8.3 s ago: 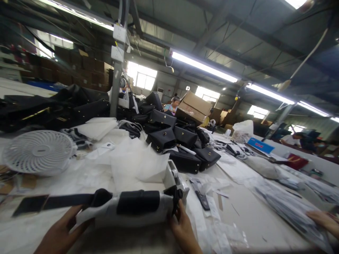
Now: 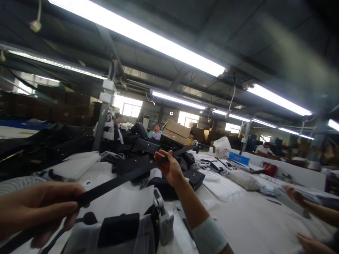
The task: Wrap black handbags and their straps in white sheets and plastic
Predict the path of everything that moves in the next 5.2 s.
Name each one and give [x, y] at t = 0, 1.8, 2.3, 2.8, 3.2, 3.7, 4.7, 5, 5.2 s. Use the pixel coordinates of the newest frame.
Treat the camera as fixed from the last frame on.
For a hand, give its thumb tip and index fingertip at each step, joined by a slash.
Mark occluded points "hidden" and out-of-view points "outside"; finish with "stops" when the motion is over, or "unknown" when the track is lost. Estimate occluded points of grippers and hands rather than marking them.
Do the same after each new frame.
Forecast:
black handbag wrapped in white sheet: [117, 236] [117, 236] [117, 236] [117, 236] [117, 236] [117, 236] [125, 240] [127, 236] [128, 238]
long black strap: [119, 181] hidden [97, 232] [92, 243] outside [99, 245] [132, 211] [137, 211] [144, 212]

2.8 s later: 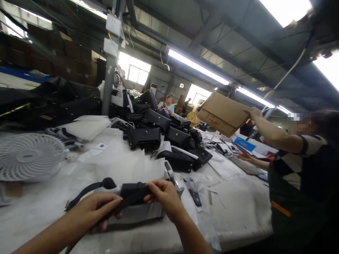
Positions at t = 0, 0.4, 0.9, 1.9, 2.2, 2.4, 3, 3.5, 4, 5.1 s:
black handbag wrapped in white sheet: [130, 205] [130, 205] [130, 205] [140, 202] [141, 199] [143, 201] [139, 205] [137, 205] [134, 209] [132, 212]
long black strap: [114, 210] [106, 218] [121, 212] [150, 185] [154, 185] [161, 186] [165, 180] [168, 183] [166, 187] [153, 211]
left hand: [124, 199]/[124, 205] [112, 190]/[115, 199] [117, 226]/[124, 211] [176, 179]/[173, 173] unknown
right hand: [150, 182]/[146, 186] [166, 181]/[163, 183] [182, 186]/[177, 185] [173, 191]/[173, 180] [173, 190]/[173, 181] [172, 190]/[173, 181] [171, 194]/[173, 186] [170, 196]/[173, 186] [169, 199]/[173, 191] [167, 202]/[171, 197]

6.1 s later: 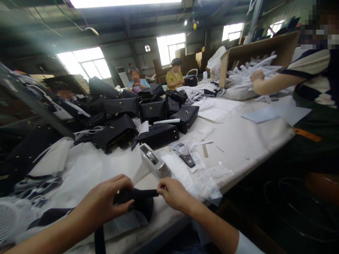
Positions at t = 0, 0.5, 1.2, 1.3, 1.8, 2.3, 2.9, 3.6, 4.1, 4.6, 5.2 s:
black handbag wrapped in white sheet: [114, 222] [115, 222] [112, 218] [112, 218] [111, 220] [111, 217] [109, 219] [108, 224] [106, 228] [103, 229] [106, 230]
long black strap: [100, 236] [99, 236] [81, 233] [76, 231] [87, 236] [104, 226] [112, 228] [109, 234] [108, 236] [108, 238] [103, 244]
left hand: [129, 200]/[130, 194] [129, 198]/[131, 193] [128, 193]/[122, 195] unknown
right hand: [159, 191]/[158, 193] [167, 187]/[162, 184] [137, 196]/[135, 194] [136, 197]/[135, 194] [136, 196]/[136, 194] [136, 192]/[136, 184] [137, 196]/[137, 190] [134, 200]/[136, 198] [131, 205]/[133, 197] [129, 206]/[133, 199] [128, 207]/[132, 202]

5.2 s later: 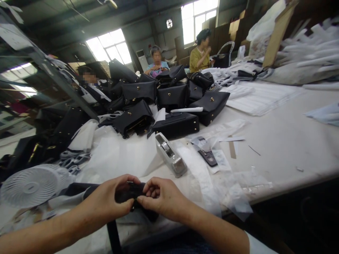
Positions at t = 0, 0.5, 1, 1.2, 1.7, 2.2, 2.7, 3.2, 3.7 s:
black handbag wrapped in white sheet: [121, 212] [121, 211] [122, 211] [123, 210] [114, 215] [101, 207] [99, 192] stops
long black strap: [113, 235] [113, 235] [114, 233] [110, 229] outside [8, 203] outside [67, 213] [63, 210]
left hand: [133, 200]/[140, 185] [133, 202]/[141, 187] [134, 199]/[140, 189] [134, 196]/[141, 170] [62, 226]/[78, 205] outside outside outside/[98, 251] [4, 200]/[27, 193]
right hand: [139, 202]/[144, 196] [139, 203]/[144, 196] [138, 199]/[144, 193] [140, 196]/[145, 190] [108, 204]/[108, 185] [75, 173]/[72, 161] outside/[18, 248] [52, 219]/[73, 209] [48, 212]/[65, 214]

